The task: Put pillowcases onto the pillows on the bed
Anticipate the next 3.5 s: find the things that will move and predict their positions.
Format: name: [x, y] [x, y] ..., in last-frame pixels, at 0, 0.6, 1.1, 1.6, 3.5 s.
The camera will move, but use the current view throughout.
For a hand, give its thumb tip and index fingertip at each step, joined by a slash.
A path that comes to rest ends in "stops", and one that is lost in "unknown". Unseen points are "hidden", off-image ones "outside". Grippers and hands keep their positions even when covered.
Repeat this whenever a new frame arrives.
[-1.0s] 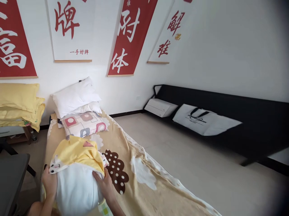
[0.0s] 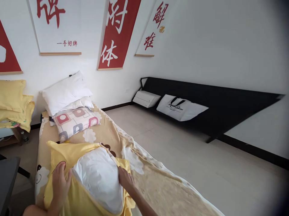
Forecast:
yellow bunny pillowcase: [84, 179] [89, 180] [100, 189] [107, 200] [103, 173]
white pillow: [97, 177] [91, 167] [102, 180] [105, 187] [105, 160]
left hand: [69, 169]/[66, 163] [57, 160]/[58, 162] [68, 172]/[70, 171] [60, 166]/[58, 171] [74, 142]/[73, 143]
right hand: [122, 172]/[119, 172] [137, 167]/[129, 164] [153, 185]/[153, 186] [161, 192]/[154, 182] [152, 190]/[148, 188]

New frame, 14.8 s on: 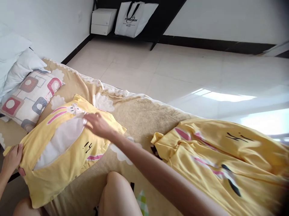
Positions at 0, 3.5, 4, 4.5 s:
yellow bunny pillowcase: [65, 147] [77, 145] [87, 140] [77, 154]
white pillow: [62, 139] [75, 140] [74, 145] [73, 151]
left hand: [25, 144]/[24, 149] [54, 162]/[49, 169] [37, 85]/[23, 99] [63, 123]/[58, 115]
right hand: [85, 122]/[84, 118] [130, 141]/[135, 144] unknown

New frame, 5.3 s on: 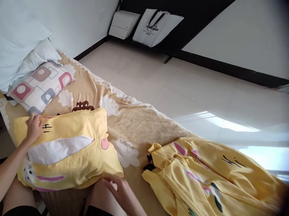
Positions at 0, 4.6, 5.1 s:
yellow bunny pillowcase: [67, 150] [72, 143] [72, 142]
white pillow: [62, 149] [61, 145] [66, 143]
left hand: [43, 121]/[42, 122] [104, 126]/[105, 121] unknown
right hand: [103, 177]/[101, 177] [109, 121]/[104, 118] [110, 122]/[106, 118]

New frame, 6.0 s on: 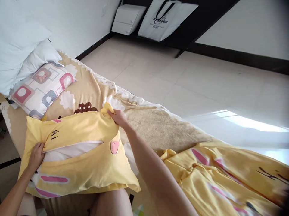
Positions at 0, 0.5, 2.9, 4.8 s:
yellow bunny pillowcase: [77, 155] [76, 150] [76, 150] [84, 154]
white pillow: [73, 151] [72, 145] hidden [83, 148]
right hand: [115, 105]/[118, 110] [97, 121]/[95, 117] [146, 181]/[145, 191] [124, 130]/[126, 139]

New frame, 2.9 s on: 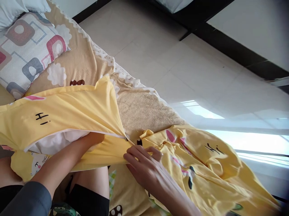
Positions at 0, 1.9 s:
yellow bunny pillowcase: [63, 129] [72, 132]
right hand: [130, 156]/[127, 164] [115, 109]/[115, 118]

